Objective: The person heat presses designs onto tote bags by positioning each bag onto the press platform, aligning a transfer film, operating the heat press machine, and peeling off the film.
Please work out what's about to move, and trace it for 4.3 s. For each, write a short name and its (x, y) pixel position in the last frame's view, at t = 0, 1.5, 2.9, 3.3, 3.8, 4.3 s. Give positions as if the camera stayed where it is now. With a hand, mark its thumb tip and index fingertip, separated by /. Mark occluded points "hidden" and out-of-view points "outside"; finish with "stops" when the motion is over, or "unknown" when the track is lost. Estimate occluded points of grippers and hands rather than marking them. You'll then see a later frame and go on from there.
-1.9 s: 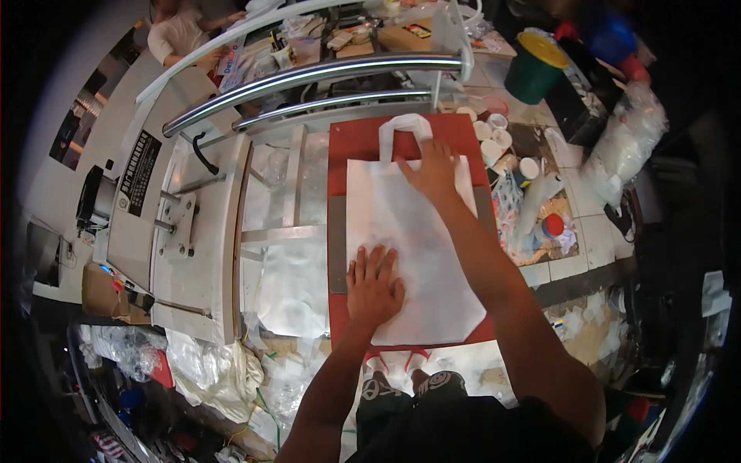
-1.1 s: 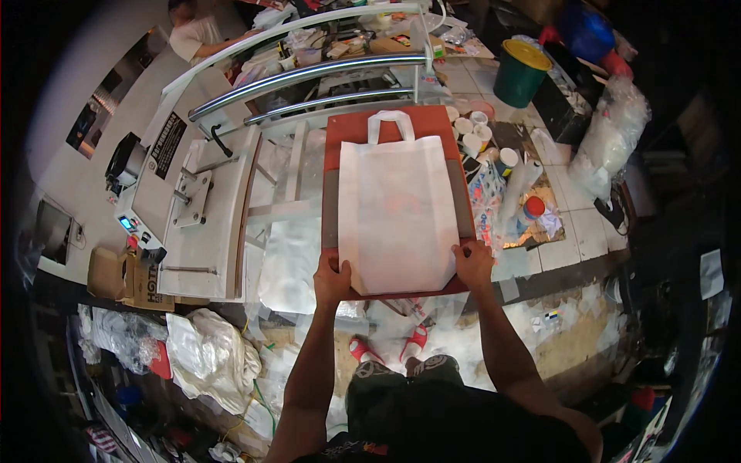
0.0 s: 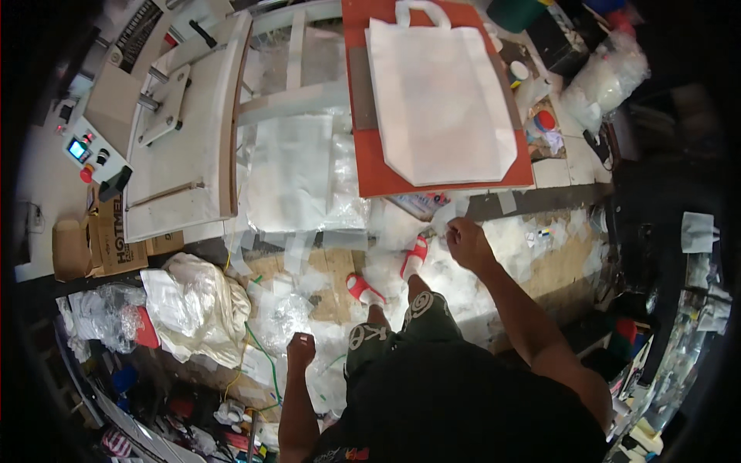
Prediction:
sliding heat press head: (156, 116) (156, 116) (151, 105) (194, 92) (328, 57) (433, 42)
clear logo transfer film: (419, 204) (449, 80) (471, 82) (471, 82) (471, 82) hidden
left hand: (310, 335)/(307, 336) (409, 121)/(398, 95) (152, 180)/(130, 169) (218, 162)/(188, 145) (257, 344)/(253, 343) (262, 358)/(261, 360)
right hand: (454, 230)/(454, 224) (482, 113)/(490, 97) (567, 240)/(572, 240) (515, 152)/(519, 141) (285, 144)/(301, 110) (440, 100)/(453, 92)

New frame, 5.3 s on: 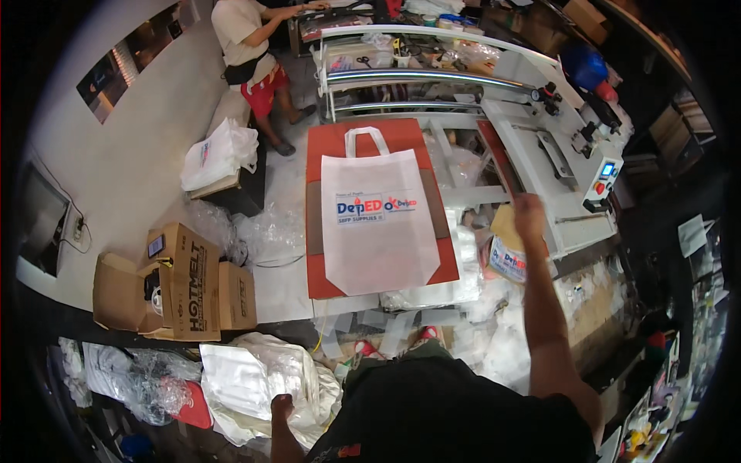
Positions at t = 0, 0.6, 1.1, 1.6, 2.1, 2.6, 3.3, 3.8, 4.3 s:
white tote bag: hidden hidden hidden hidden (444, 251) (428, 255) (449, 267) (481, 295) (380, 198)
clear logo transfer film: (375, 207) (376, 207) (377, 208) (345, 275) hidden hidden hidden hidden hidden
left hand: (291, 397)/(291, 400) (305, 419)/(306, 421) (299, 392)/(300, 392) (315, 406)/(313, 402) (319, 386)/(320, 384) (374, 407)/(368, 404) (399, 336)/(393, 340) (410, 292)/(394, 265) (323, 212)/(318, 196)
right hand: (520, 203)/(524, 196) (416, 188)/(419, 189) (420, 189)/(421, 181) (379, 317)/(377, 312) (486, 328)/(493, 336) (447, 280)/(460, 279) (470, 295)/(468, 294) (533, 269)/(530, 260) (446, 198)/(441, 187)

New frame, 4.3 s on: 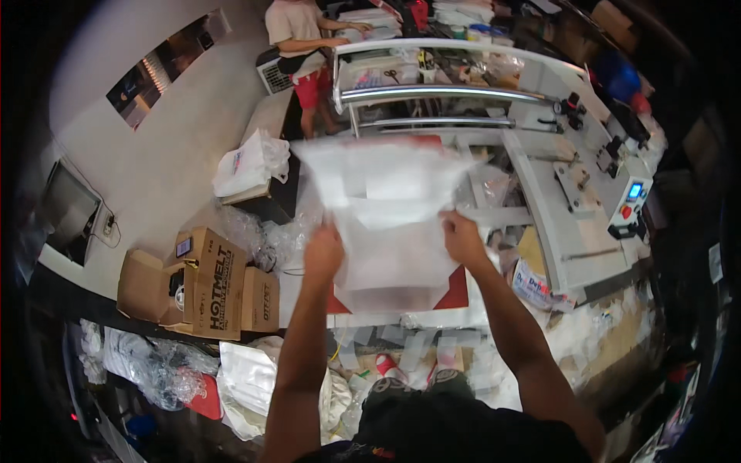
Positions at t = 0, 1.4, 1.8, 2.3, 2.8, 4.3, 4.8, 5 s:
white tote bag: (388, 220) (388, 236) stops
clear logo transfer film: hidden hidden hidden hidden hidden (530, 290) (543, 293) (544, 295)
left hand: (329, 231)/(326, 216) (380, 270)/(375, 246) (377, 270)/(372, 247) (380, 270)/(374, 247) (381, 270)/(375, 246) (367, 264)/(355, 242) stops
right hand: (454, 222)/(450, 211) (415, 158)/(429, 150) (442, 252)/(443, 243) (372, 185)/(389, 164) (409, 176)/(423, 166) (531, 285)/(535, 275) (525, 282)/(538, 283) (528, 283)/(536, 288)

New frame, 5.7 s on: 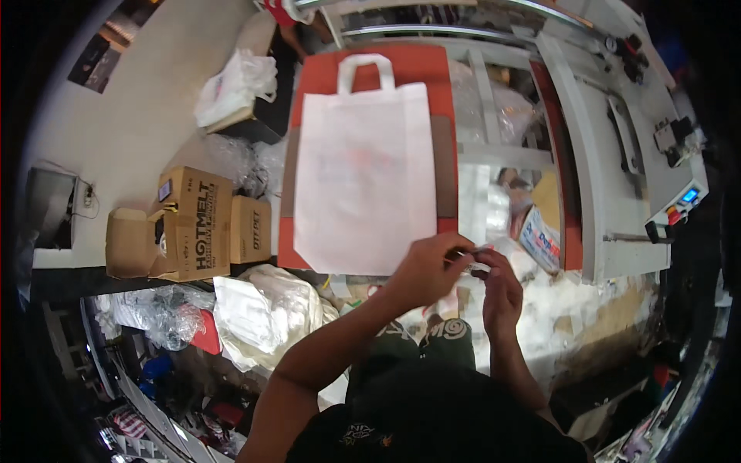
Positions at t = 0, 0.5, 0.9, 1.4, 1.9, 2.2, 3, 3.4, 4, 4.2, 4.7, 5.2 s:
sliding heat press head: (625, 145) (625, 145) (625, 145) (625, 145) (628, 152) (597, 133) (356, 138) (338, 126) stops
clear logo transfer film: hidden hidden hidden hidden hidden hidden (630, 218) (630, 218) (605, 177) (594, 173) (617, 222) hidden
clear logo transfer film: (475, 255) (360, 166) (363, 162) (361, 164) (361, 164) (361, 164) hidden hidden hidden hidden hidden hidden
left hand: (468, 261)/(466, 246) (319, 166)/(316, 165) (325, 194)/(318, 173) (293, 202)/(287, 186) (268, 306)/(268, 302) (307, 336)/(306, 336) (366, 373)/(364, 373) (377, 400)/(374, 400) (413, 365)/(413, 367) (437, 375)/(434, 373) (444, 374)/(440, 373) (431, 385)/(426, 383)
right hand: (493, 269)/(480, 259) (404, 203)/(407, 180) (404, 202)/(412, 180) (475, 193)/(489, 180) (641, 222)/(652, 218) (615, 223)/(624, 223) (389, 238)/(382, 209) (499, 272)/(505, 248) (626, 180)/(631, 172) (618, 163)/(619, 158) (590, 260)/(591, 254) (491, 266)/(500, 263)

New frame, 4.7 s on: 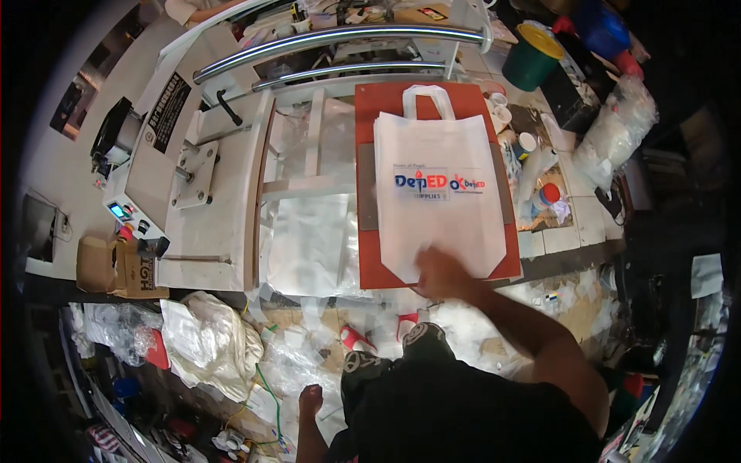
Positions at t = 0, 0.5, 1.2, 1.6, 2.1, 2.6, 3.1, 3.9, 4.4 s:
white tote bag: (308, 243) (308, 243) (326, 244) (312, 293) (355, 265) (437, 197) stops
left hand: (319, 390)/(319, 389) (304, 398)/(303, 397) (292, 414)/(289, 412) (278, 341)/(294, 339) (276, 228)/(257, 186) (383, 207)/(382, 189) (409, 215)/(399, 192) (436, 227)/(426, 199) (378, 254)/(378, 239)
right hand: (426, 278)/(427, 272) (350, 290)/(363, 286) (338, 266)/(350, 265) (347, 322)/(349, 302) (474, 223)/(469, 216) (486, 196)/(484, 188) (480, 212)/(486, 195) (425, 116)/(442, 100) (473, 292)/(478, 288)

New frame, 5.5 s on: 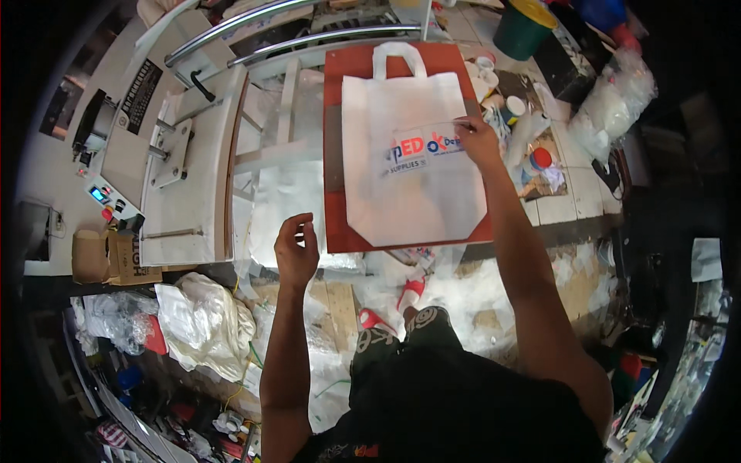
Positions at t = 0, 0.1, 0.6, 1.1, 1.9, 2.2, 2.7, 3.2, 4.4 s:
sliding heat press head: (166, 156) (166, 156) (166, 156) (166, 156) (166, 156) (165, 160) (162, 159) (224, 130) (278, 113)
clear logo transfer film: (419, 150) (404, 137) (408, 141) (410, 139) (410, 137) (410, 137) (410, 137) (410, 137) hidden
left hand: (310, 226)/(309, 218) (319, 208)/(317, 199) (381, 178)/(372, 155) (377, 177)/(370, 152) (158, 235)/(142, 231) (154, 217)/(146, 215) (158, 215)/(152, 219) (217, 236)/(207, 221) (156, 267)/(151, 260)
right hand: (457, 128)/(456, 123) (448, 120)/(448, 117) (446, 175)/(453, 150) (444, 177)/(453, 151) (487, 208)/(499, 194) (486, 206)/(499, 195) (484, 202)/(493, 203) (299, 209)/(300, 183) (222, 202)/(225, 188)

